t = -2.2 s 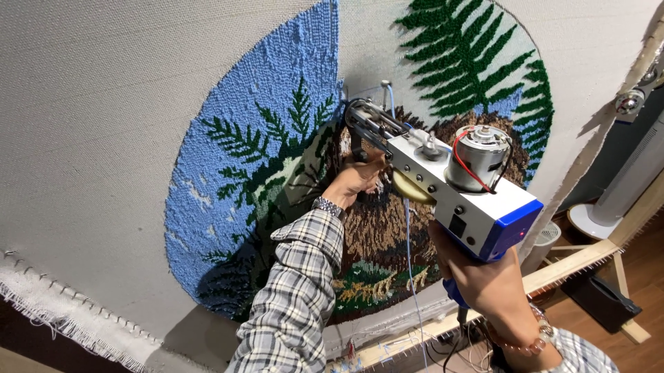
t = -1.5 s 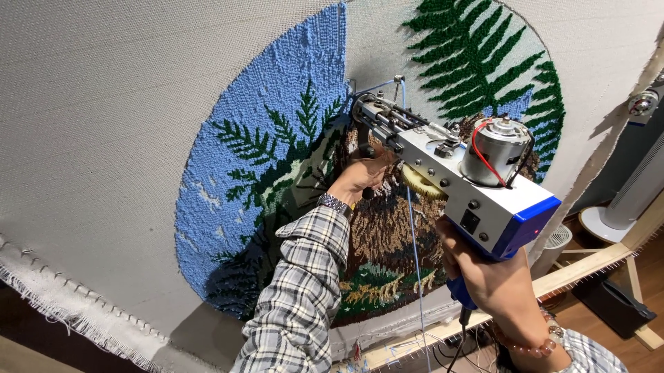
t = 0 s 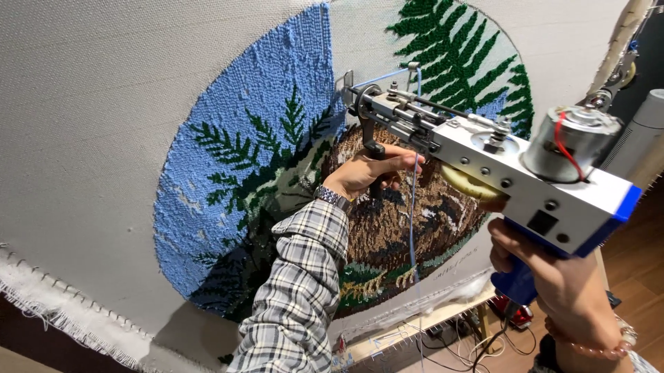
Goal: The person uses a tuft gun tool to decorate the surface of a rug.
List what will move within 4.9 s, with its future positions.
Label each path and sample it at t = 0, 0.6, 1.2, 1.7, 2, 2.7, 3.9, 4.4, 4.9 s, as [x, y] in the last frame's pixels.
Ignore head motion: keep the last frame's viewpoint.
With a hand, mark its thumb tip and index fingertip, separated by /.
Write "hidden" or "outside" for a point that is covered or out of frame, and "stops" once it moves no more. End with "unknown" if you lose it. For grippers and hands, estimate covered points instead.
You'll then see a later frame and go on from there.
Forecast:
white and blue tufting gun: [508, 178] [546, 186] [527, 202] [517, 201] [505, 196] [517, 197] [504, 208] stops
left hand: [410, 162]/[421, 160] [425, 172]/[432, 171] [319, 121]/[353, 129] [359, 161]/[364, 162] [375, 183]/[393, 162] [334, 125]/[333, 110] [328, 114]/[329, 114] [319, 121]/[328, 124] [338, 122]/[334, 115]
right hand: [501, 233]/[496, 220] [534, 249]/[506, 222] [516, 266]/[504, 235] [527, 267]/[515, 257] [496, 261]/[487, 239] [505, 260]/[513, 241] [492, 262]/[504, 241] [498, 262]/[506, 244] [496, 264]/[504, 238]

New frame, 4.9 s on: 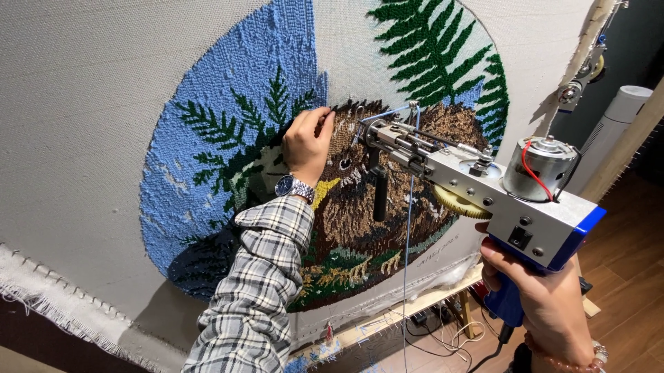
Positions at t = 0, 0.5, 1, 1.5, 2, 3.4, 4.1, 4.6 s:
white and blue tufting gun: [494, 195] [501, 196] [487, 189] [484, 181] [467, 173] [449, 173] [455, 170] [461, 163]
left hand: [332, 115]/[328, 108] [334, 136]/[335, 137] [391, 187]/[401, 180] [401, 180]/[405, 177] [392, 173]/[397, 170] [383, 154]/[387, 162] [381, 148]/[385, 153] [380, 144]/[387, 141]
right hand: [485, 249]/[492, 225] [490, 250]/[497, 230] [477, 241]/[486, 227] [474, 234]/[484, 226] [454, 227]/[459, 222] [428, 222]/[431, 225] [432, 224]/[429, 231] [437, 218]/[433, 223]

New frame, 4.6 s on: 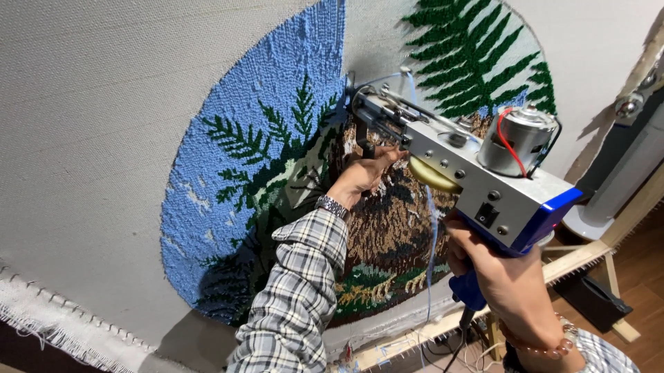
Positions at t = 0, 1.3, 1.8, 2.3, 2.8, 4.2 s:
white and blue tufting gun: [479, 174] [516, 169] [545, 191] [525, 190] [498, 201] [426, 195]
left hand: [395, 154]/[401, 151] [411, 179]/[420, 176] [410, 172]/[429, 157] [342, 140]/[356, 141] [396, 196]/[405, 180] [376, 174]/[381, 172]
right hand: [455, 232]/[450, 236] [498, 230]/[505, 240] [533, 257]/[509, 239] [515, 254]/[501, 239] [495, 265]/[485, 253] [431, 256]/[440, 237]

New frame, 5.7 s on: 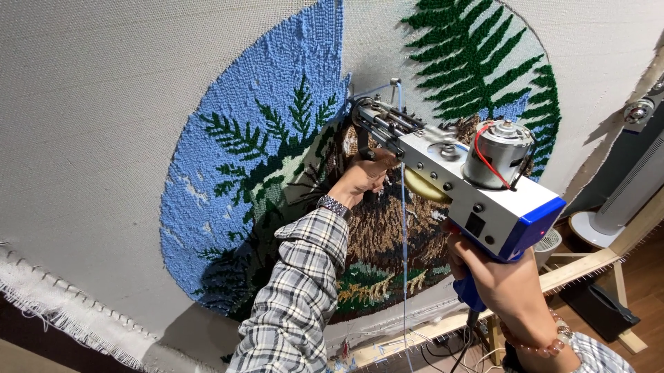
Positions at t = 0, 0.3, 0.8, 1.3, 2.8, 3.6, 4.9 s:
white and blue tufting gun: [467, 184] [471, 179] [468, 167] [469, 165] [540, 183] [499, 197] [456, 188]
left hand: [395, 158]/[398, 161] [393, 148]/[394, 169] [391, 150]/[395, 150] [389, 139]/[389, 154] [356, 138]/[339, 126] [379, 172]/[376, 162] [395, 176]/[398, 175]
right hand: [456, 245]/[456, 245] [453, 237]/[455, 256] [454, 233]/[452, 245] [453, 228]/[452, 244] [531, 256]/[511, 244] [491, 261]/[498, 231] [442, 247]/[444, 242]

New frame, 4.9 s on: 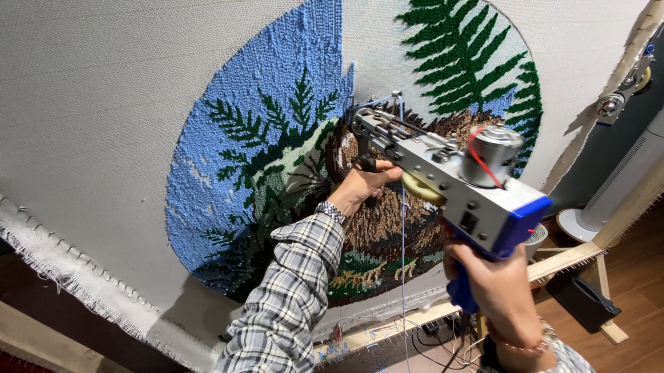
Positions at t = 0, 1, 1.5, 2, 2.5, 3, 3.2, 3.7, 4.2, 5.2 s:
white and blue tufting gun: [462, 186] [456, 184] [460, 178] [468, 172] [465, 170] [516, 173] [541, 177] [534, 184] [523, 185] [478, 218]
left hand: [400, 173]/[402, 172] [393, 155]/[398, 155] [397, 156]/[396, 155] [403, 148]/[399, 147] [397, 147]/[398, 141] [419, 166]/[432, 166] [427, 166]/[439, 166] [346, 121]/[334, 115] [340, 113]/[338, 116] [380, 227]/[376, 206]
right hand: [447, 245]/[449, 240] [439, 239]/[439, 245] [444, 236]/[445, 234] [452, 237]/[456, 262] [446, 231]/[445, 248] [513, 247]/[510, 230] [533, 246]/[501, 220] [522, 246]/[516, 221] [511, 248]/[511, 214] [485, 279]/[480, 259]

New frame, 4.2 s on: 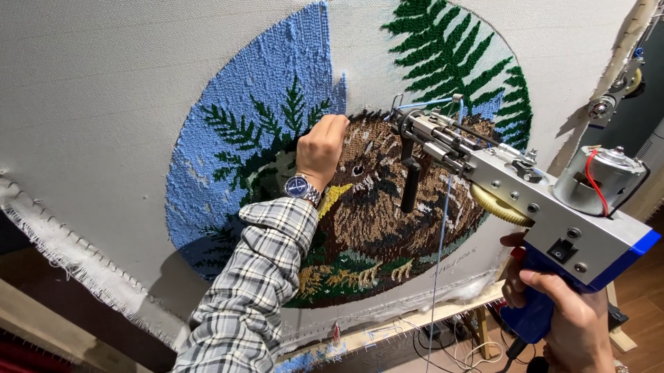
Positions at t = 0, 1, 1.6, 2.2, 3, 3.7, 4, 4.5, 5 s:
white and blue tufting gun: [539, 201] [490, 233] [465, 194] [495, 193] [478, 182] [450, 184] [457, 182] [471, 174] [471, 173]
left hand: [347, 122]/[345, 125] [387, 240]/[384, 216] [388, 191]/[392, 190] [406, 183]/[415, 184] [403, 171]/[410, 168] [396, 161]/[395, 159] [400, 159]/[401, 163] [409, 153]/[406, 147] [403, 151]/[404, 157]
right hand: [526, 269]/[527, 232] [498, 299]/[493, 276] [483, 259]/[471, 249] [484, 259]/[477, 240] [464, 249]/[462, 231] [441, 256]/[462, 238] [442, 250]/[455, 225] [450, 245]/[459, 219] [457, 250]/[457, 222]

